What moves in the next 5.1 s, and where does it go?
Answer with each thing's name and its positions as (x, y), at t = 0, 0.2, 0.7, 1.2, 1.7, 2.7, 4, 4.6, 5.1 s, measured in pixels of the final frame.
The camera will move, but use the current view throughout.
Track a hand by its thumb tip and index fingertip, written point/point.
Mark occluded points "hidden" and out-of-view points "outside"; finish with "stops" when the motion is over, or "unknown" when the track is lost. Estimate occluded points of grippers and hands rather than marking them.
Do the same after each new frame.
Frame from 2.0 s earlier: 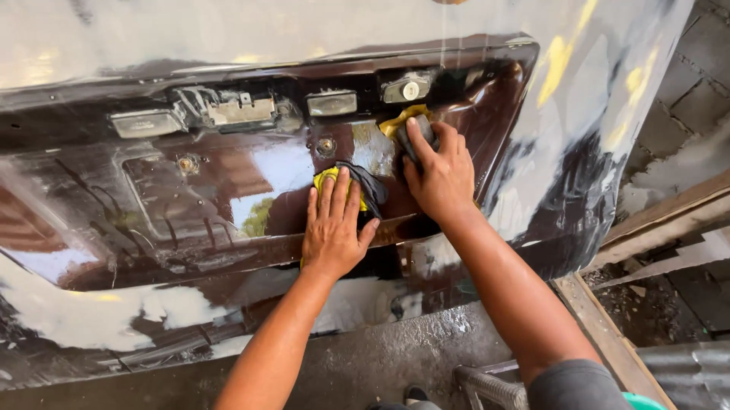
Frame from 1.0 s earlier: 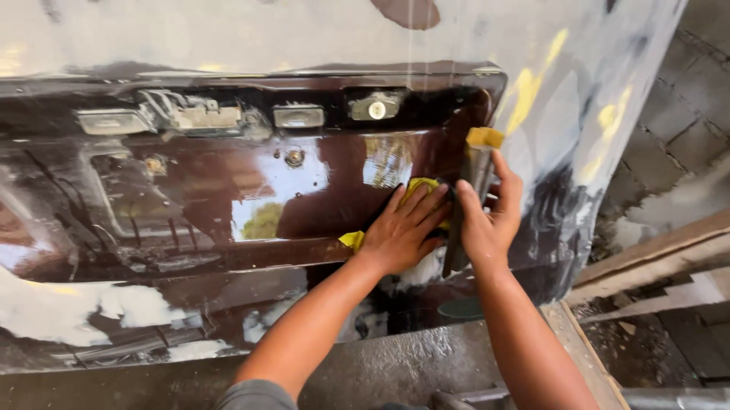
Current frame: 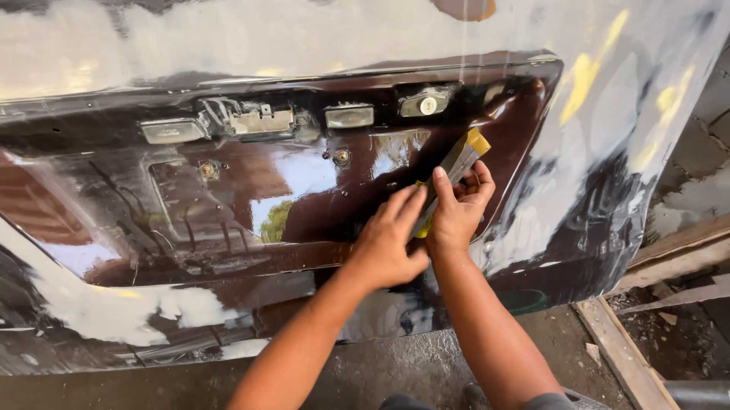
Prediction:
gray sanding block with yellow sandpaper: (452, 173) (448, 171) (427, 172) (402, 193) (429, 172) (424, 164) (366, 197) (376, 189) (362, 193)
yellow and gray cloth: (420, 222) (389, 233) (437, 219) (423, 226) (442, 228) (486, 169) stops
left hand: (416, 240)/(418, 184) (415, 219)/(417, 183) (403, 209)/(416, 165) (374, 216)/(400, 190) (399, 200)/(428, 171) (398, 194)/(428, 166) (353, 231)/(366, 200) (358, 221)/(375, 194) (357, 225)/(367, 193)
right hand: (438, 172)/(472, 160) (436, 168)/(472, 161) (434, 221)/(443, 203) (446, 212)/(447, 199) (444, 238)/(458, 216) (486, 177)/(489, 152) (490, 184)/(496, 158) stops

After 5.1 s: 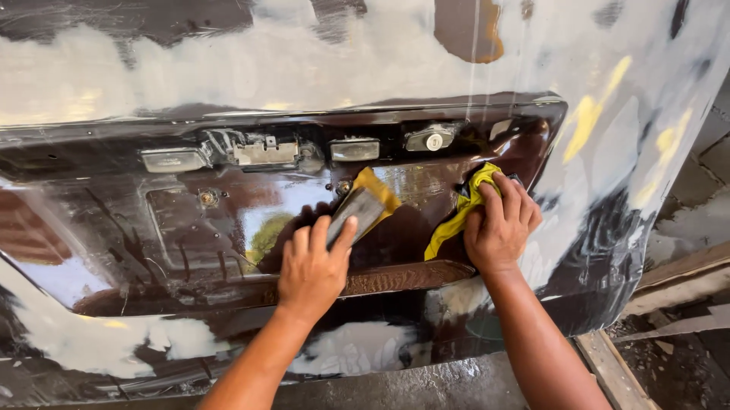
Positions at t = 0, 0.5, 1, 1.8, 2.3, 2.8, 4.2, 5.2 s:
gray sanding block with yellow sandpaper: (354, 216) (351, 220) (379, 235) (426, 192) (382, 247) (342, 261) (405, 223) (373, 236)
yellow and gray cloth: (477, 194) (477, 194) (482, 198) (483, 198) (492, 179) (489, 176) (489, 174) (491, 170)
left hand: (348, 248)/(358, 217) (347, 250)/(357, 217) (359, 259)/(381, 234) (398, 222)/(427, 196) (358, 263)/(389, 245) (318, 280)/(346, 258) (378, 243)/(408, 222) (346, 257)/(377, 233)
right hand: (478, 209)/(483, 184) (480, 209)/(484, 186) (485, 211)/(485, 190) (471, 215)/(485, 193) (491, 198)/(493, 172) stops

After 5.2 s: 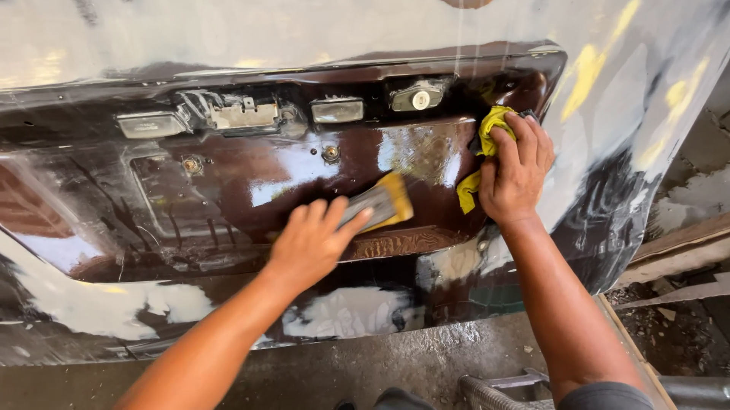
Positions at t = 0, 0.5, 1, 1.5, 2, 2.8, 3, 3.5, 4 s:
gray sanding block with yellow sandpaper: (363, 211) (353, 222) (342, 221) (349, 198) (311, 227) (310, 243) (366, 220) (338, 232) (339, 232)
yellow and gray cloth: (490, 137) (487, 139) (491, 138) (490, 136) (350, 167) (420, 213) (473, 142) (480, 137) (482, 136)
left hand: (334, 234)/(366, 207) (325, 250)/(352, 224) (316, 245)/(342, 216) (326, 230)/(349, 198) (304, 262)/(313, 226) (278, 268)/(308, 243) (342, 238)/(375, 218) (312, 249)/(347, 230) (314, 249)/(348, 230)
right hand: (490, 163)/(492, 132) (489, 162)/(491, 131) (490, 163)/(492, 133) (489, 161)/(493, 129) (335, 176)/(347, 160) (436, 239)/(415, 209) (468, 175)/(473, 140) (481, 164)/(488, 131) (482, 162)/(489, 131)

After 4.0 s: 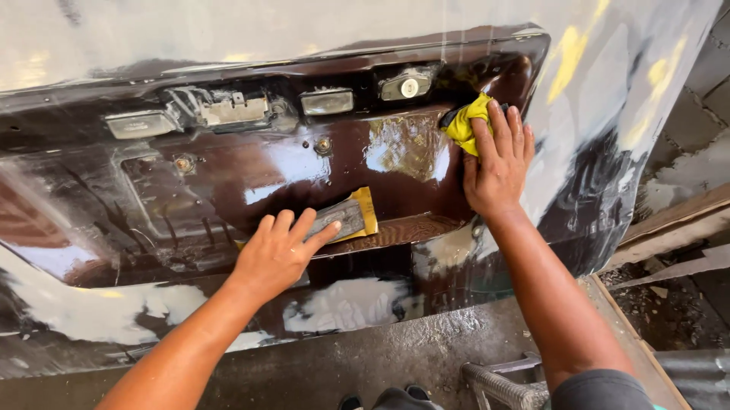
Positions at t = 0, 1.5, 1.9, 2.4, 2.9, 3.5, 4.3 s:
gray sanding block with yellow sandpaper: (331, 223) (406, 160) (417, 151) (403, 173) (380, 185) (390, 157) (384, 214)
yellow and gray cloth: (469, 124) (473, 123) (472, 124) (475, 128) (462, 131) (455, 132) (445, 135)
left hand: (307, 241)/(340, 221) (386, 200)/(408, 163) (406, 193)/(423, 154) (395, 212)/(408, 173) (383, 225)/(381, 184) (401, 200)/(394, 155) (401, 243)/(383, 202)
right hand: (470, 149)/(475, 118) (475, 152)/(478, 124) (475, 156)/(478, 123) (474, 156)/(481, 122) (456, 162)/(463, 126) (448, 171)/(458, 129) (448, 177)/(450, 133)

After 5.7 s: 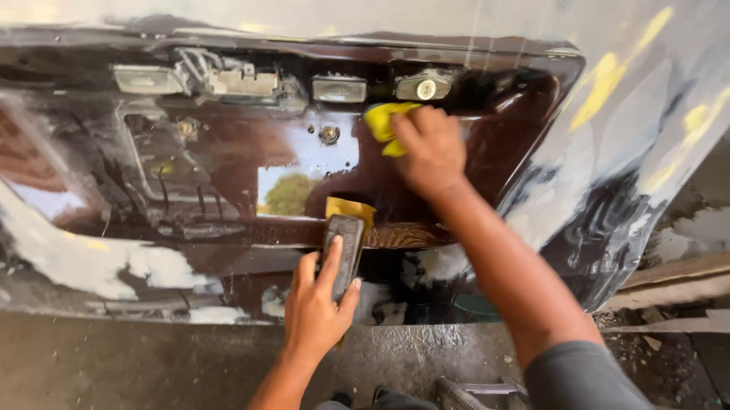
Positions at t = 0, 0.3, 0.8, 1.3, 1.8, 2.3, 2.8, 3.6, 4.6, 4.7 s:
gray sanding block with yellow sandpaper: (341, 248) (308, 245) (342, 258) (487, 318) (556, 400) (534, 390) (531, 395) (555, 401) (554, 393) (564, 398)
yellow and gray cloth: (392, 125) (361, 223) (399, 208) (509, 337) outside (571, 406) (521, 403) (576, 405) outside outside
left hand: (356, 284)/(337, 238) (323, 282)/(300, 237) (348, 288)/(339, 239) (490, 317)/(509, 296) (568, 402)/(569, 396) (547, 388)/(545, 386) (546, 393)/(535, 383) (566, 399)/(559, 397) (564, 390)/(553, 384) (564, 395)/(559, 390)
right hand: (394, 155)/(389, 129) (367, 232)/(357, 219) (403, 225)/(402, 201) (513, 341)/(524, 328) outside outside outside/(506, 409) (577, 399)/(572, 402) outside outside

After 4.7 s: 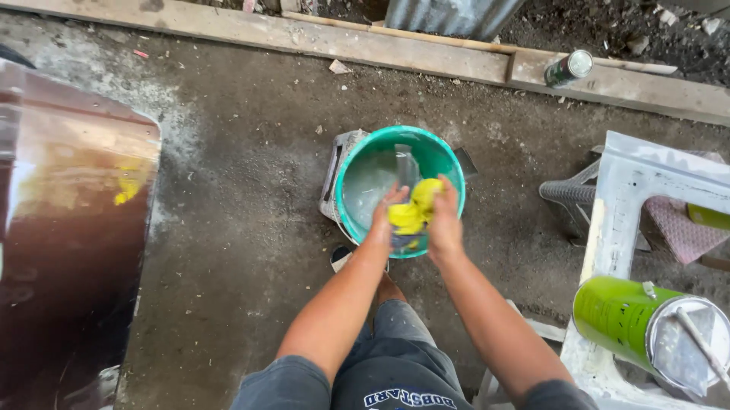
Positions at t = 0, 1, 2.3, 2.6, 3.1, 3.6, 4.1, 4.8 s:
gray sanding block with yellow sandpaper: (406, 188) outside outside outside outside outside outside outside
yellow and gray cloth: (415, 210) outside outside outside outside outside outside outside
left hand: (401, 194)/(400, 182) outside outside outside outside outside outside outside
right hand: (445, 194)/(445, 177) outside outside outside outside outside outside outside

